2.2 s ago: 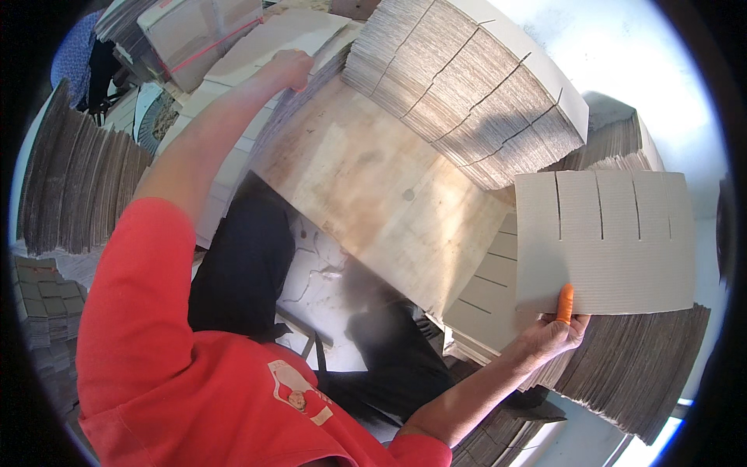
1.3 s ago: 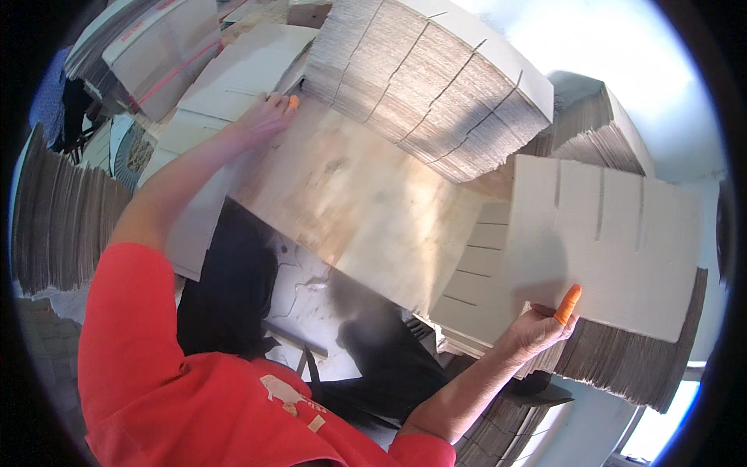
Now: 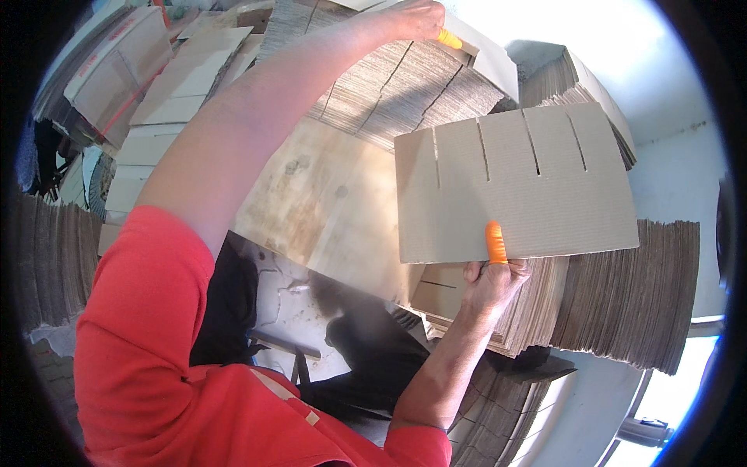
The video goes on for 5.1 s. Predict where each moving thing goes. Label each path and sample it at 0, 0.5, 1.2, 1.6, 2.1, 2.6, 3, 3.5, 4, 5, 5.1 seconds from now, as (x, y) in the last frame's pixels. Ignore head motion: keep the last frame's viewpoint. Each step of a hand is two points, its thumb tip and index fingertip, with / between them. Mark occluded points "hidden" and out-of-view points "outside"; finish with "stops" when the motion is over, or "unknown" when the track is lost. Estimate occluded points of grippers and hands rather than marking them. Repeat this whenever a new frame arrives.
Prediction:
short slotted cardboard sheet: (516, 187) (548, 201) (551, 196) (563, 194) (537, 176) (532, 178) (533, 180) (538, 179) (527, 183) (509, 184) (508, 183)
long slotted cardboard sheet: (432, 18) (385, 48) (368, 69) (347, 122) (347, 195) stops
long slotted cardboard sheet: hidden hidden hidden hidden (439, 38) (448, 45) (432, 47) (370, 79) (351, 126) (349, 187) (349, 187)
long slotted cardboard sheet: hidden hidden hidden hidden hidden hidden hidden hidden (470, 58) (437, 54) (429, 53)
left hand: (426, 32)/(423, 31) (438, 86)/(441, 80) (414, 112)/(424, 99) (412, 169)/(435, 165) (447, 65)/(456, 34) (462, 47)/(459, 41) (458, 49)/(472, 36) (435, 125)/(442, 115) (414, 188)/(425, 175) (451, 63)/(453, 54) (447, 67)/(453, 59)
right hand: (494, 233)/(488, 236) (512, 244)/(506, 241) (518, 249)/(502, 249) (505, 248)/(492, 254) (481, 240)/(478, 214) (475, 245)/(469, 219) (478, 240)/(470, 221) (479, 244)/(475, 221) (505, 264)/(487, 259) (490, 238)/(483, 223) (490, 238)/(482, 223)

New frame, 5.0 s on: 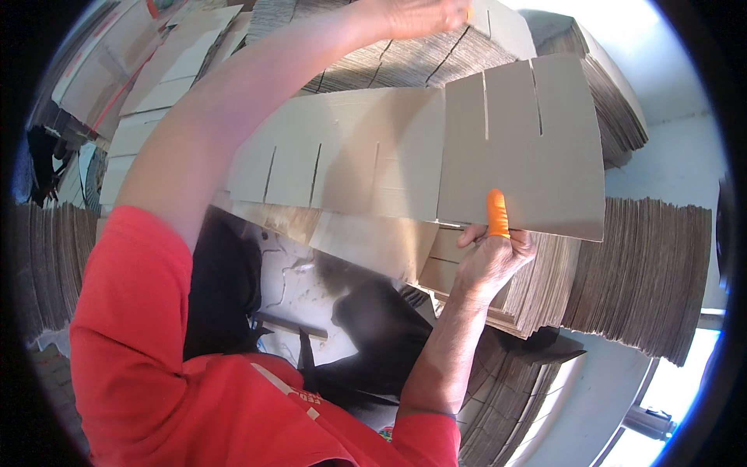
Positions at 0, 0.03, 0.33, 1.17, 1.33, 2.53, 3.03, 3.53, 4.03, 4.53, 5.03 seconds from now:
short slotted cardboard sheet: (519, 149) (519, 149) (518, 153) (510, 144) (515, 147) (510, 194) (436, 217) (397, 239) (429, 222) (432, 209) (402, 291)
long slotted cardboard sheet: (338, 152) (338, 152) (338, 152) (338, 152) (338, 152) (338, 152) (338, 152) (338, 152) (330, 199) (332, 157) (332, 157)
long slotted cardboard sheet: (432, 14) (424, 12) (371, 29) (356, 152) (356, 152) (356, 152) (356, 152) (356, 152) (339, 161) (352, 119) (269, 112)
long slotted cardboard sheet: hidden hidden hidden (435, 3) (446, 14) (342, 106) (305, 133) (319, 115) (319, 115) (354, 94) (273, 87)
left hand: (448, 23)/(450, 14) (445, 27)/(450, 18) (440, 86)/(451, 79) outside (433, 11)/outside (446, 158)/(457, 144) (389, 101)/(375, 85) (289, 210)/(295, 167) (300, 177)/(304, 155) (286, 103)/(287, 95) (292, 115)/(305, 95)
right hand: (500, 209)/(492, 192) (500, 209)/(491, 192) (493, 225)/(487, 198) (470, 226)/(461, 206) (477, 227)/(471, 201) (475, 206)/(476, 213) (439, 145)/(441, 135) (479, 251)/(502, 234) (457, 278)/(461, 253) (461, 265)/(466, 251) (510, 260)/(527, 259)

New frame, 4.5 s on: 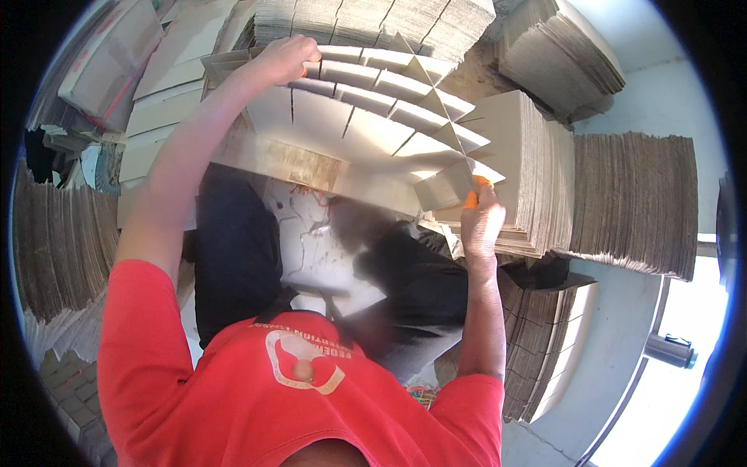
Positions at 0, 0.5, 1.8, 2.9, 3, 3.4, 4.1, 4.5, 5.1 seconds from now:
short slotted cardboard sheet: (444, 131) (430, 199) stops
long slotted cardboard sheet: (348, 131) (348, 131) (351, 146) (310, 148) stops
long slotted cardboard sheet: (356, 100) (356, 100) (356, 100) (356, 100) (356, 100) (303, 108) stops
long slotted cardboard sheet: (362, 77) (306, 76) stops
long slotted cardboard sheet: (362, 56) (298, 50) (298, 50) (298, 50) (298, 50) (298, 50) (293, 46) (291, 46) (322, 48)
short slotted cardboard sheet: (496, 140) (494, 152) (552, 137) (441, 89) (445, 87) (428, 93) (414, 93) (397, 103) (380, 113)
left hand: (301, 69)/(302, 62) (315, 72)/(325, 55) (341, 129)/(347, 117) (367, 138)/(365, 132) (368, 129)/(366, 124) (354, 99)/(347, 95) (337, 38)/(345, 37) (338, 40)/(347, 37) (345, 42)/(351, 31)
right hand: (472, 193)/(474, 180) (513, 189)/(528, 187) (589, 187)/(597, 184) (524, 125)/(528, 95) (524, 127)/(529, 97) (506, 125)/(508, 96) (496, 132)/(497, 107) (462, 127)/(456, 102) (420, 149)/(420, 147)

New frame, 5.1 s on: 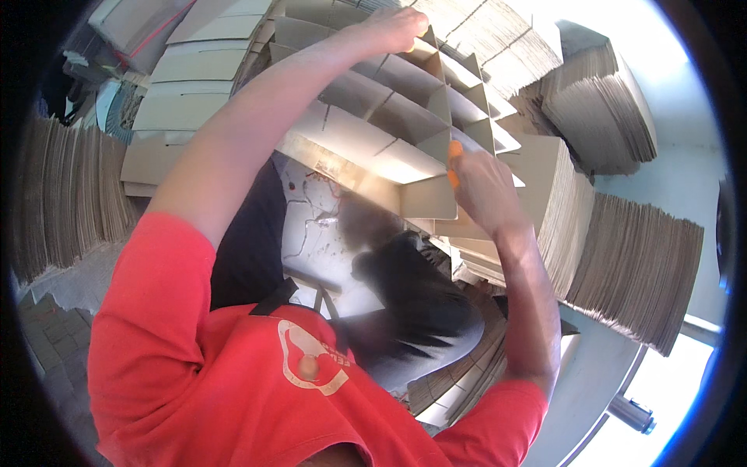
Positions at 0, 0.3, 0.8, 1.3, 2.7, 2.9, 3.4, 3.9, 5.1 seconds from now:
long slotted cardboard sheet: (356, 140) (356, 140) (356, 140) (356, 140) (310, 128) (312, 127) (308, 122) (345, 137) (345, 137)
long slotted cardboard sheet: (368, 103) (368, 103) (368, 103) (368, 103) (368, 103) (368, 103) (368, 103) (368, 103) (338, 82)
long slotted cardboard sheet: (391, 41) (323, 4) stops
short slotted cardboard sheet: (434, 128) (428, 202) stops
short slotted cardboard sheet: (531, 181) (531, 181) (530, 187) (631, 176) (440, 84) (422, 91) (400, 102) (382, 180) (382, 180)
short slotted cardboard sheet: hidden hidden hidden (528, 189) (528, 189) (528, 189) (528, 189) (528, 189) (440, 60)
left hand: (408, 40)/(417, 30) (405, 43)/(422, 16) (337, 106)/(345, 84) (359, 123)/(365, 97) (374, 131)/(377, 130) (375, 131)/(378, 129) (381, 129)/(384, 126) (389, 142)/(419, 110) (323, 108)/(326, 100)
right hand: (462, 173)/(461, 171) (531, 181)/(539, 169) (540, 220)/(549, 225) (641, 219)/(655, 216) (518, 97)/(527, 63) (471, 92)/(476, 78) (433, 105)/(428, 96) (558, 198)/(575, 193) (518, 74)/(539, 28)

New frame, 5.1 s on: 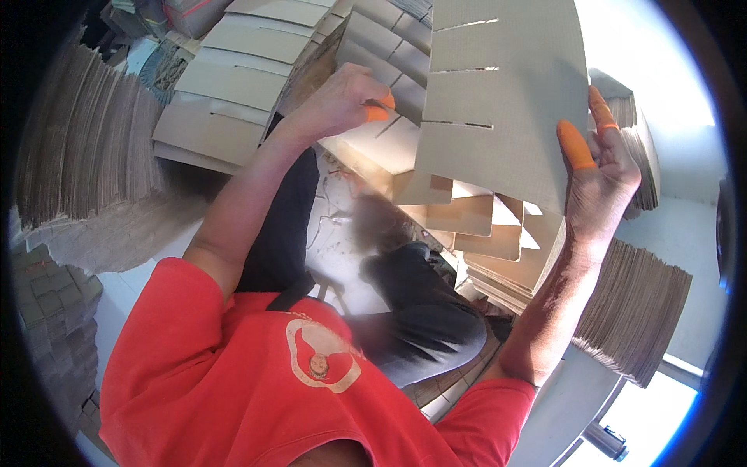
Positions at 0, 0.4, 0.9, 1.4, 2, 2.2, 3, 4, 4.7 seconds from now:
long slotted cardboard sheet: (383, 138) (381, 139) (374, 138) (373, 138) (370, 139) (369, 138) (362, 145) (378, 149) hidden
long slotted cardboard sheet: (391, 91) (374, 68) (374, 68) (374, 68) (374, 68) (374, 68) (374, 68) (403, 96) hidden
short slotted cardboard sheet: (502, 99) (480, 80) (459, 76) (459, 74) (452, 68) (450, 66) (424, 77) (403, 119) hidden
left hand: (383, 114)/(388, 107) (385, 113)/(389, 107) (386, 117)/(389, 109) (384, 113)/(392, 107) (390, 116)/(391, 110) (388, 116)/(390, 111) (390, 109)/(394, 105) (378, 109)/(393, 98) (419, 96)/(468, 102)
right hand: (565, 128)/(588, 96) (544, 97)/(564, 64) (525, 99)/(539, 63) (512, 100)/(525, 64) (498, 105)/(507, 86) (495, 109)/(511, 74) (453, 98)/(456, 89) (405, 146)/(409, 113) (469, 231)/(470, 217)

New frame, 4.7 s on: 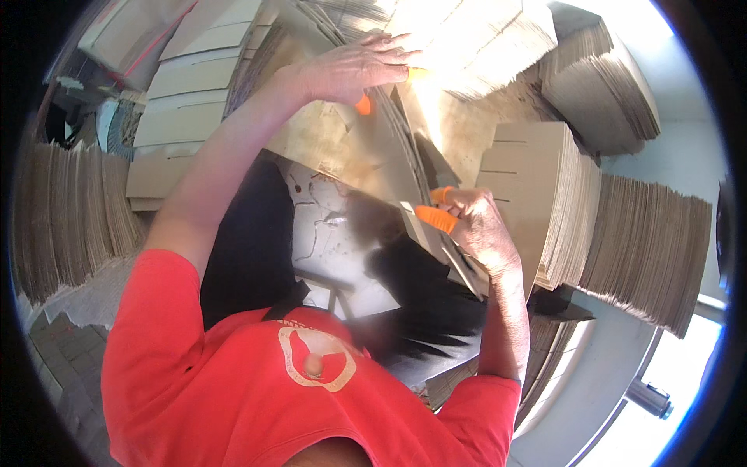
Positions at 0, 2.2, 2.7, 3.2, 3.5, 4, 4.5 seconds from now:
short slotted cardboard sheet: (519, 187) (618, 146) (583, 200) (651, 163) (619, 118) (581, 99) (602, 99)
long slotted cardboard sheet: hidden hidden hidden (537, 5) (537, 5) outside outside
left hand: (361, 79)/(413, 70) (491, 241)/(492, 191) (458, 248)/(450, 230) (473, 217)/(473, 199) (500, 3)/outside outside (483, 11)/(494, 5)
right hand: (448, 208)/(446, 192) (580, 192)/(582, 183) (565, 255)/(556, 246) (638, 218)/(636, 209) (603, 179)/(601, 164) (587, 164)/(573, 157) (580, 148)/(569, 155)

